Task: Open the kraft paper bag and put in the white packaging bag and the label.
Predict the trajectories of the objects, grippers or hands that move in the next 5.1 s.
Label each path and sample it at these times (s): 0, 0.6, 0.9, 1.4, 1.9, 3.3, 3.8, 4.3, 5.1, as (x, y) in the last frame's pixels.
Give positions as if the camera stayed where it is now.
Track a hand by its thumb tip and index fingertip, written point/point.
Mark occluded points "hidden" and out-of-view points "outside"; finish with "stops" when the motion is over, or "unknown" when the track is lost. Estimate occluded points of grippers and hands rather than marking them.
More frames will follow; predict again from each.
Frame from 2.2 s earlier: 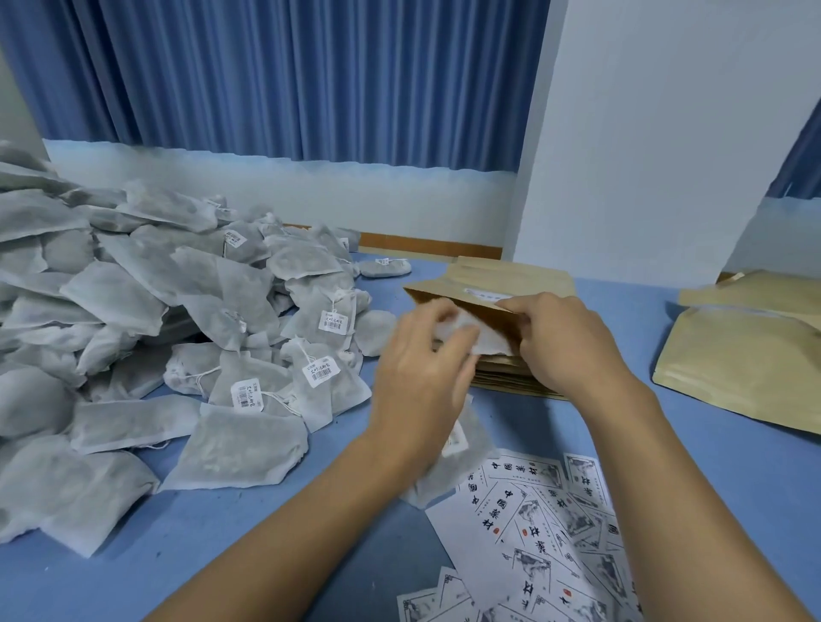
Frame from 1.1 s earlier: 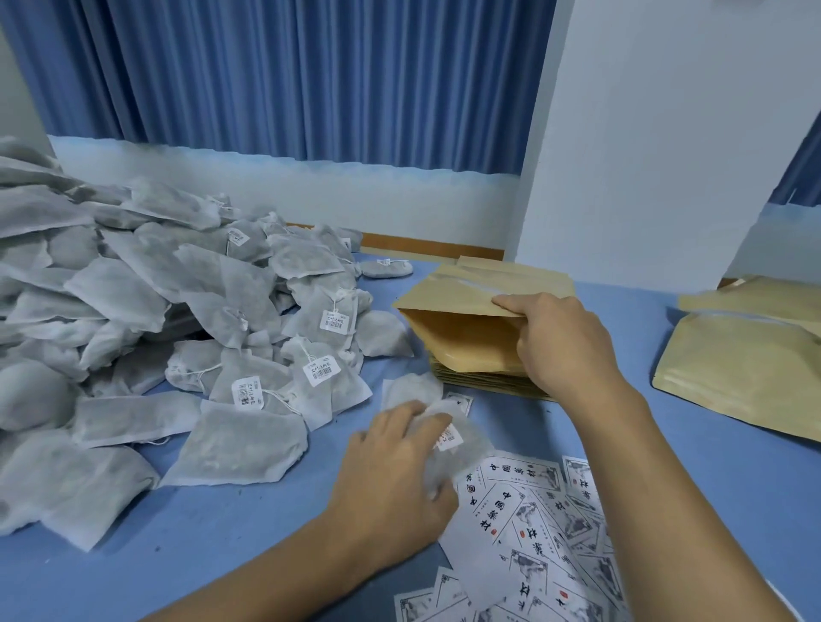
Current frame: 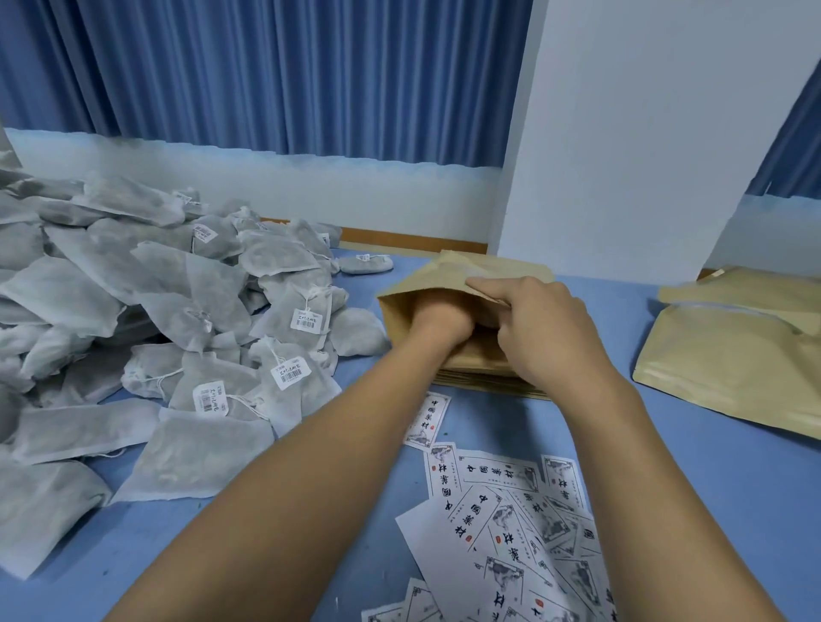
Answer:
small white sachet: hidden (397, 404) (384, 369) hidden hidden hidden hidden hidden hidden
white sachet with barcode tag: (298, 318) (298, 318) (298, 318) (298, 318) (298, 318) (298, 318) (298, 318) (342, 297) hidden
left hand: (468, 298)/(476, 293) (405, 428)/(404, 381) (369, 374)/(378, 347) (451, 351)/(465, 341) (474, 332)/(488, 320) (493, 295)/(491, 293) (416, 323)/(424, 324) (332, 324)/(326, 286) (487, 311)/(476, 302)
right hand: (511, 309)/(466, 268) (523, 319)/(474, 280) (525, 321)/(476, 281) (514, 323)/(466, 283) (533, 321)/(483, 277) (535, 316)/(483, 273) (538, 324)/(487, 278) (536, 322)/(486, 278) (519, 313)/(467, 276)

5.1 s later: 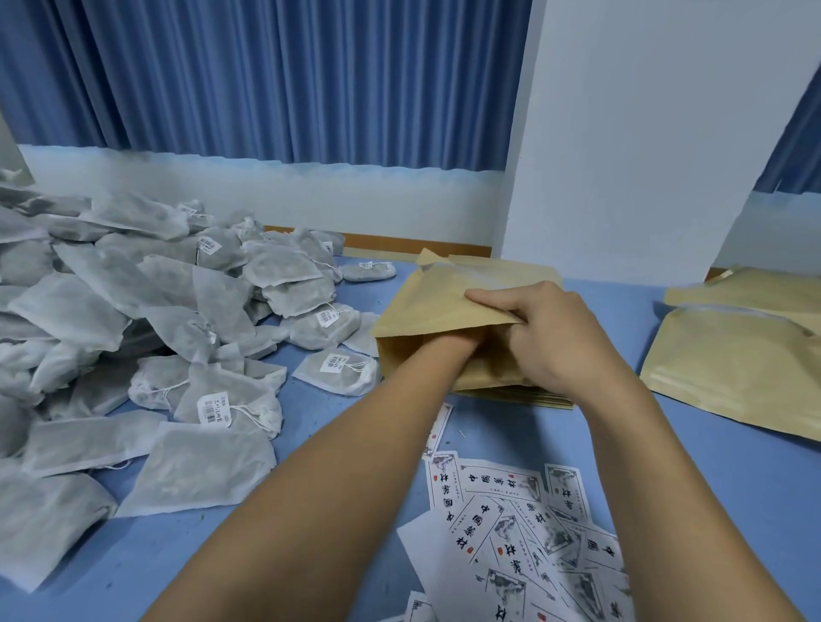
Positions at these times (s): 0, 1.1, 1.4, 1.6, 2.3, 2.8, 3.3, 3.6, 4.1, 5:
kraft paper bag: (455, 310) (465, 361) (469, 356) (482, 363) (447, 371) (459, 369) (478, 376) (502, 373) (558, 370) (567, 381)
left hand: (488, 317)/(478, 308) (412, 375)/(437, 375) (408, 377)/(462, 395) (371, 373)/(443, 391) (516, 449)/(515, 468) (509, 435)/(500, 444) (513, 442)/(506, 450) (490, 424)/(487, 418) (479, 410)/(483, 413) (493, 428)/(490, 435)
right hand: (519, 320)/(466, 284) (561, 402)/(577, 372) (571, 436)/(558, 435) (575, 442)/(575, 448) (529, 445)/(521, 463) (551, 431)/(540, 448) (525, 449)/(530, 465) (558, 431)/(559, 450) (590, 422)/(584, 430) (533, 434)/(539, 442)

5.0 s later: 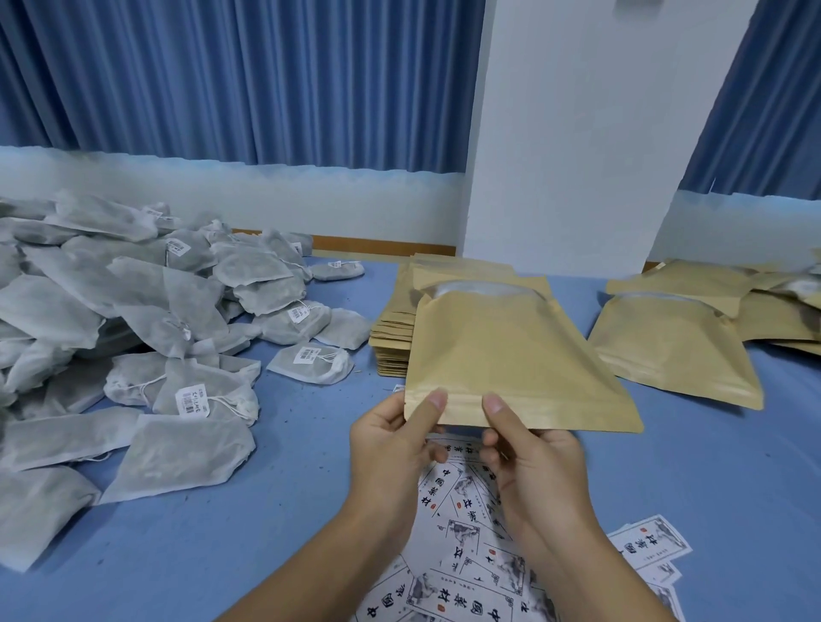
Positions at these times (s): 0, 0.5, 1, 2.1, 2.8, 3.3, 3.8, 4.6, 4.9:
kraft paper bag: (507, 353) (482, 354) (459, 352) (467, 348) (684, 319) (610, 328) stops
kraft paper bag: hidden hidden hidden hidden (461, 291) (461, 291) (459, 299) (428, 332) (428, 333)
left hand: (448, 397)/(447, 405) (465, 409)/(459, 412) (455, 405)/(451, 408) (413, 382)/(411, 362) (591, 342)/(602, 341) (447, 325)/(442, 337) (411, 338)/(430, 338) (424, 359)/(449, 371) (434, 367)/(446, 362)
right hand: (481, 400)/(487, 406) (470, 406)/(472, 420) (475, 406)/(474, 413) (538, 391)/(520, 392) (664, 355)/(653, 346) (529, 330)/(512, 311) (461, 345)/(461, 355) (426, 395)/(418, 371) (435, 397)/(430, 365)

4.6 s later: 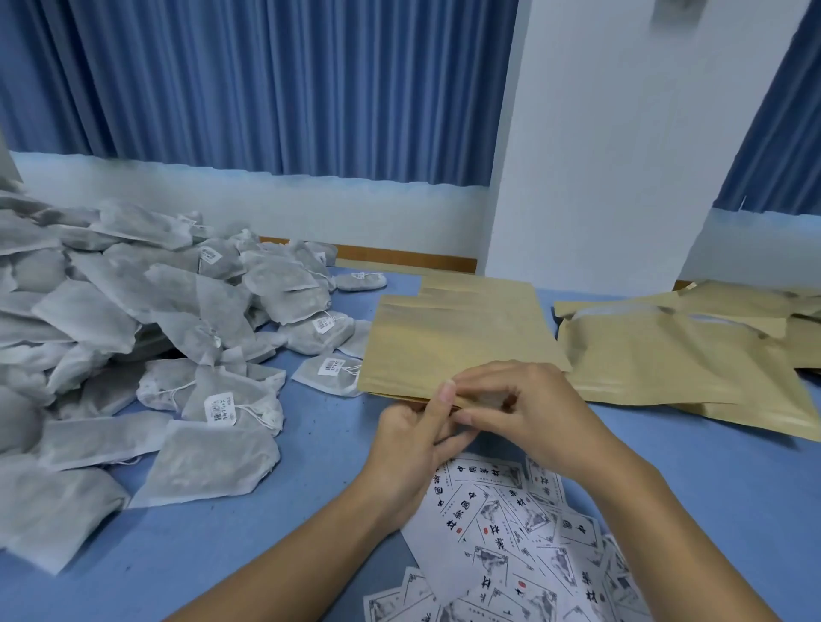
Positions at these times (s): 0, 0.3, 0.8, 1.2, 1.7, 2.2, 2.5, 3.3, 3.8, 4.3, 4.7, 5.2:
kraft paper bag: (455, 349) (457, 350) (451, 346) (464, 355) (447, 341) (454, 308) (464, 330) (454, 330) (454, 325) (452, 336) (466, 327) (466, 330)
printed paper label: hidden hidden hidden hidden hidden hidden hidden hidden (475, 382) (474, 357) (474, 338) (474, 317)
white sachet with barcode tag: (328, 375) (328, 375) (328, 375) (328, 375) (328, 375) (328, 375) (328, 375) (328, 375) (328, 375) (328, 375) (328, 375) (357, 381)
left hand: (453, 377)/(476, 390) (463, 386)/(474, 381) (433, 390)/(456, 386) (434, 418)/(437, 453) (446, 412)/(464, 412) (479, 335)/(485, 303) (505, 375)/(493, 395) (494, 484)/(485, 462) (431, 371)/(449, 356) (473, 360)/(468, 347) (474, 382)/(484, 384) (356, 387)/(364, 376)
right hand: (453, 414)/(445, 388) (463, 416)/(458, 383) (460, 397)/(455, 396) (544, 349)/(519, 313) (521, 370)/(486, 337) (517, 341)/(488, 278) (537, 331)/(513, 288) (536, 373)/(490, 321) (526, 368)/(488, 321) (523, 369)/(479, 324) (542, 367)/(502, 327) (527, 357)/(510, 360)

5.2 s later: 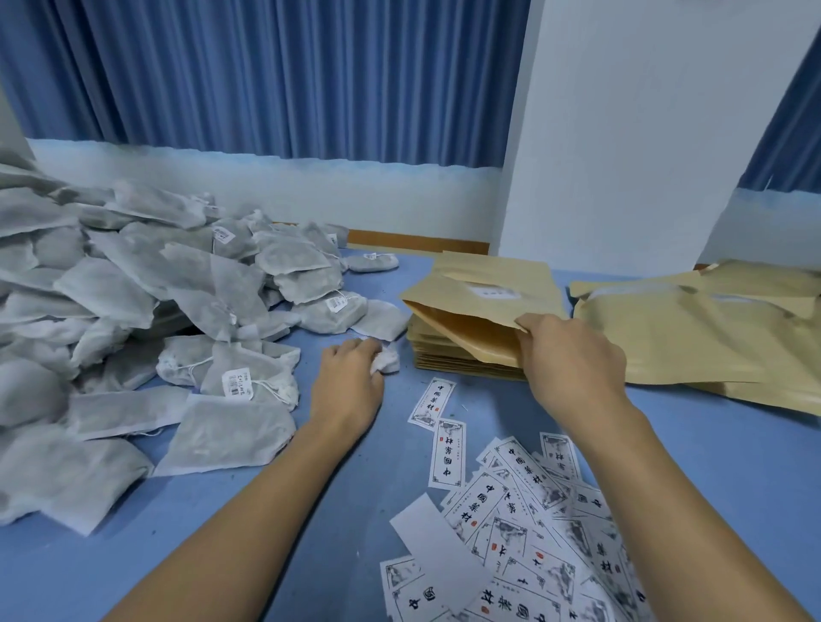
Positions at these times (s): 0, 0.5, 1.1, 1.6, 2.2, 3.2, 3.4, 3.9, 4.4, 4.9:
kraft paper bag: (481, 308) (480, 301) (468, 311) (471, 302) (473, 298) (478, 284) (476, 285) (476, 289) (479, 279) (482, 282)
white sachet with barcode tag: (372, 359) (497, 363) hidden hidden hidden hidden hidden hidden hidden hidden
white sachet with barcode tag: (330, 312) (330, 312) (330, 312) (341, 302) (356, 289) hidden hidden hidden hidden hidden
small white sachet: (381, 319) (381, 319) (381, 319) (381, 319) (381, 319) (381, 319) (381, 319) (386, 320) (477, 314) hidden
left hand: (370, 365)/(378, 354) (484, 363)/(501, 357) (487, 319)/(474, 306) (365, 296)/(365, 300) (347, 299)/(348, 302) (486, 293)/(485, 290) (496, 308)/(500, 310) (403, 336)/(399, 320) (469, 335)/(454, 307) (469, 296)/(469, 287)
right hand: (545, 334)/(526, 338) (534, 340)/(521, 335) (544, 333)/(503, 308) (539, 328)/(502, 308) (546, 322)/(514, 306) (512, 301)/(499, 310) (530, 300)/(507, 302) (534, 309)/(514, 312) (534, 303)/(516, 307) (526, 305)/(513, 318)

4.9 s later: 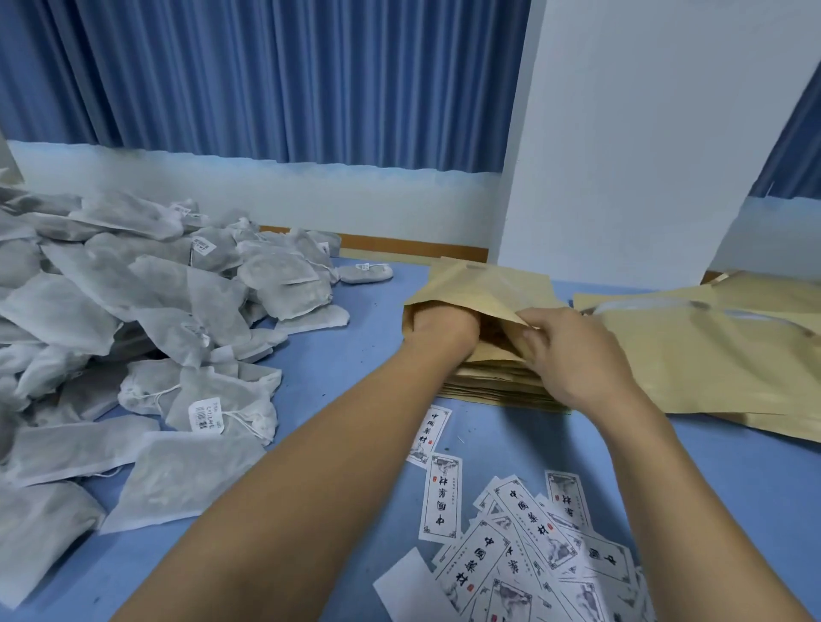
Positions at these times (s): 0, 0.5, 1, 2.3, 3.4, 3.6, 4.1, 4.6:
kraft paper bag: (481, 301) (465, 320) (457, 321) (461, 310) (467, 319) (455, 318) (456, 308) (448, 312)
white sachet with barcode tag: (219, 405) (219, 405) (246, 420) (348, 430) (345, 448) (378, 407) (451, 375) hidden
left hand: (467, 313)/(466, 303) (430, 398)/(437, 390) (291, 381)/(262, 360) (441, 379)/(471, 344) (443, 429)/(456, 388) (392, 450)/(396, 367) (419, 405)/(447, 341) (469, 318)/(458, 313)
right hand: (530, 327)/(516, 341) (530, 354)/(497, 341) (515, 355)/(487, 347) (513, 322)/(490, 318) (539, 320)/(517, 289) (507, 312)/(496, 285) (518, 325)/(486, 311) (517, 331)/(463, 310)

